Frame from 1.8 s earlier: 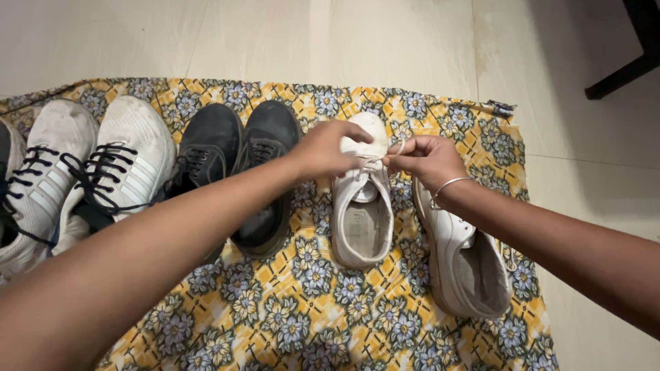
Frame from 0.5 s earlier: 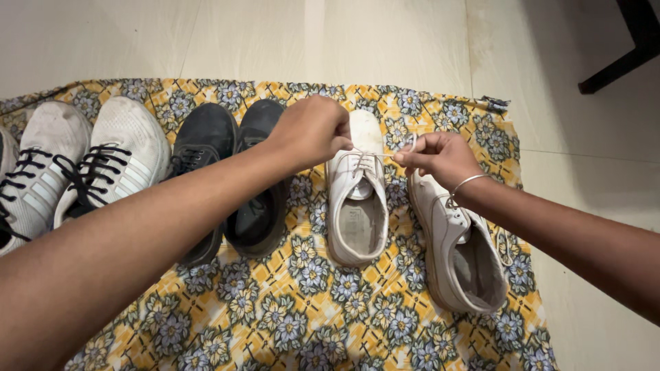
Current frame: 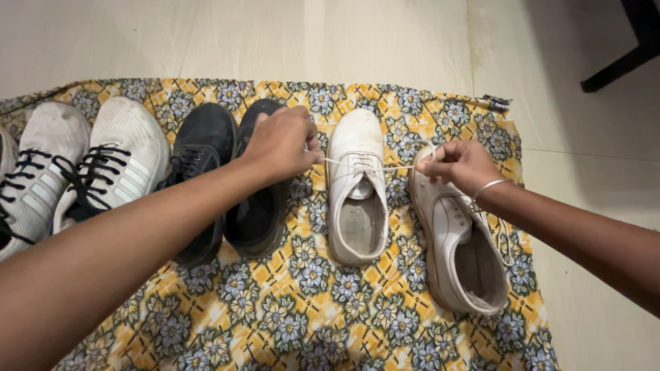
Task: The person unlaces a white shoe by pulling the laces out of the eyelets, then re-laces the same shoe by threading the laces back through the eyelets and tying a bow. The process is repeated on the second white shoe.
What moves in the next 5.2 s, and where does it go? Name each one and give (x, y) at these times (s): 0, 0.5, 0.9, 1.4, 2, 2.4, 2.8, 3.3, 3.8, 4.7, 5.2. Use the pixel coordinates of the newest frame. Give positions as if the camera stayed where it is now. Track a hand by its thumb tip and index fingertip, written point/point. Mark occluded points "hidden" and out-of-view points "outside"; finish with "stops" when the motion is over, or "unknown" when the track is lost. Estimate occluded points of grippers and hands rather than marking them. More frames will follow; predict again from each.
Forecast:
left hand: (321, 161)/(307, 157) (310, 175)/(297, 172) (308, 183)/(301, 176) (337, 175)/(345, 160) (348, 169)/(342, 169) (340, 169)/(336, 168) (342, 170)/(337, 170) (346, 172)/(341, 171) (344, 172)/(338, 171) (350, 148)/(354, 163) (345, 148)/(354, 154)
right hand: (420, 168)/(430, 170) (422, 179)/(436, 184) (423, 186)/(439, 185) (382, 191)/(384, 180) (384, 179)/(388, 178) (386, 181)/(389, 180) (385, 178)/(385, 176) (393, 149)/(384, 154) (397, 153)/(388, 148) (394, 158)/(386, 152) (396, 159)/(387, 153)

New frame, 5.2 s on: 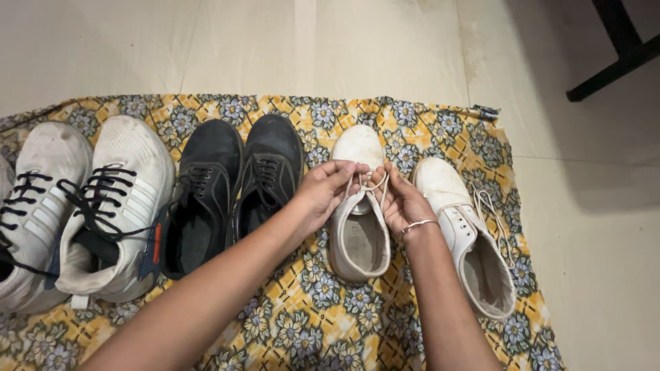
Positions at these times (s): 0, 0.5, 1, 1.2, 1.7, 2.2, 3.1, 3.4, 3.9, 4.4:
left hand: (350, 163)/(359, 169) (352, 165)/(359, 161) (350, 156)/(341, 179) (335, 171)/(332, 152) (350, 187)/(345, 188) (358, 161)/(364, 167) (361, 171)/(362, 164) (360, 171)/(363, 165) (361, 173)/(363, 166) (353, 172)/(357, 169)
right hand: (397, 171)/(388, 166) (390, 176)/(387, 165) (391, 175)/(388, 165) (392, 174)/(388, 163) (392, 175)/(389, 164) (394, 175)/(390, 165) (401, 172)/(392, 169) (403, 192)/(396, 186) (405, 186)/(396, 181) (410, 175)/(401, 172)

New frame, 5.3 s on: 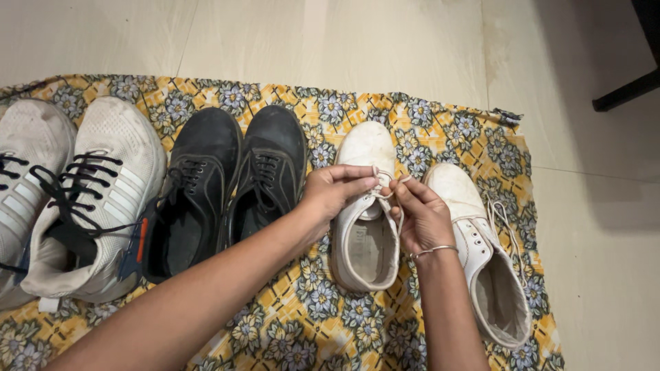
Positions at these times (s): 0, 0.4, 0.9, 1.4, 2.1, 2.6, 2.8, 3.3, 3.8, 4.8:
left hand: (371, 183)/(373, 173) (373, 184)/(375, 174) (378, 187)/(380, 175) (385, 189)/(383, 182) (390, 185)/(385, 175) (385, 181)/(379, 174) (384, 182)/(381, 177) (381, 186)/(385, 177) (382, 186)/(386, 175) (379, 190)/(380, 181)
right hand: (402, 188)/(402, 181) (399, 190)/(397, 176) (400, 184)/(396, 174) (398, 181)/(393, 179) (396, 186)/(387, 180) (393, 187)/(385, 178) (396, 181)/(388, 183) (397, 179)/(391, 185) stops

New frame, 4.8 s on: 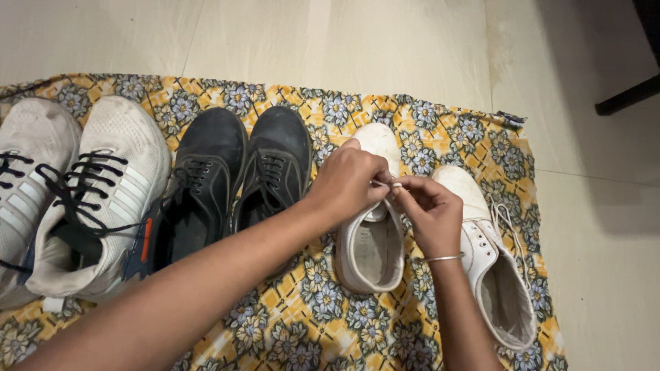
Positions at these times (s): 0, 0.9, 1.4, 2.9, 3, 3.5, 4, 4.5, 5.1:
white shoelace: (389, 188) (389, 193) (387, 195) (380, 197) (381, 197) (380, 195) (382, 197) (384, 199) (388, 202)
left hand: (385, 191)/(385, 182) (387, 185)/(389, 175) (381, 182)/(377, 182) (352, 179)/(347, 171) (353, 183)/(354, 172) (361, 190)/(365, 179) (369, 197)/(367, 188) (373, 218)/(366, 213) (366, 237)/(365, 231)
right hand: (399, 190)/(397, 181) (401, 200)/(399, 191) (403, 199)/(404, 190) (423, 211)/(421, 197) (428, 209)/(426, 200) (416, 257)/(409, 254) (399, 204)/(397, 218) (404, 205)/(406, 206) (407, 202)/(407, 200)

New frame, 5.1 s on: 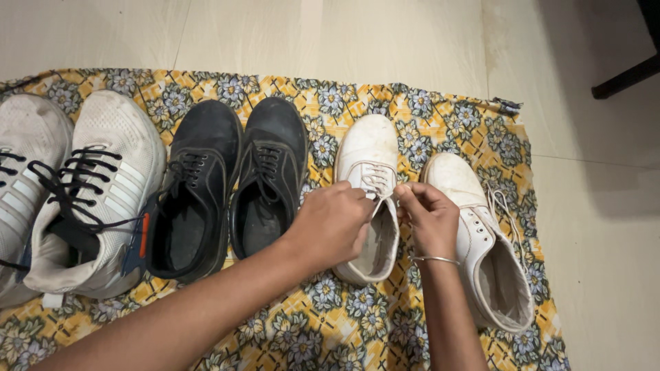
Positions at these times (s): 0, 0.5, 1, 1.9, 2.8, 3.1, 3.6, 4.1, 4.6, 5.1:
left hand: (359, 225)/(358, 219) (363, 227)/(361, 223) (359, 182)/(349, 181) (385, 178)/(375, 180) (370, 180)/(366, 186) (369, 189)/(361, 190) (367, 200)/(357, 200) (366, 206)/(359, 205) (358, 217)/(357, 212) (376, 193)/(378, 176)
right hand: (400, 189)/(400, 188) (401, 193)/(403, 184) (396, 205)/(398, 199) (394, 181)/(396, 178) (402, 177)/(401, 175) (380, 194)/(389, 179) (382, 193)/(387, 183) (384, 192)/(390, 183) (385, 190)/(390, 183) (380, 211)/(393, 210)

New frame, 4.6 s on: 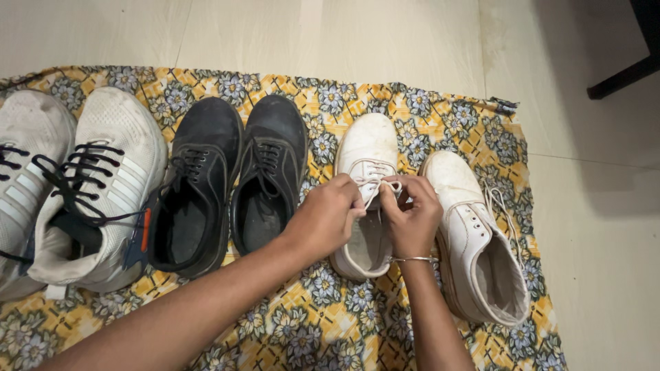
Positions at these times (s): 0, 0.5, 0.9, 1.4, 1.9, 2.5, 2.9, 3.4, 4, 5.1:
white canvas shoe: (365, 196) (365, 196) (365, 196) (365, 196) (365, 196) (365, 196) (365, 196) (364, 192) (360, 198) (359, 178)
white shoelace: (377, 184) (378, 183) (376, 192) (376, 190) (373, 192) (373, 188) (371, 182) (373, 178) (367, 183) (364, 162)
left hand: (357, 210)/(355, 206) (375, 186)/(377, 170) (382, 184)/(379, 180) (382, 183)/(373, 179) (382, 187)/(373, 182) (386, 176)/(364, 177) (380, 166)/(373, 172) (361, 168)/(356, 176) (358, 181)/(345, 178) (347, 207)/(339, 168)
right hand: (384, 184)/(389, 178) (378, 205)/(391, 204) (369, 212)/(381, 200) (377, 211)/(379, 212) (376, 238)/(378, 234) (369, 195)/(391, 188) (387, 178)/(391, 176) (395, 177)/(394, 178) (388, 189)/(393, 183) (393, 194)/(391, 174)

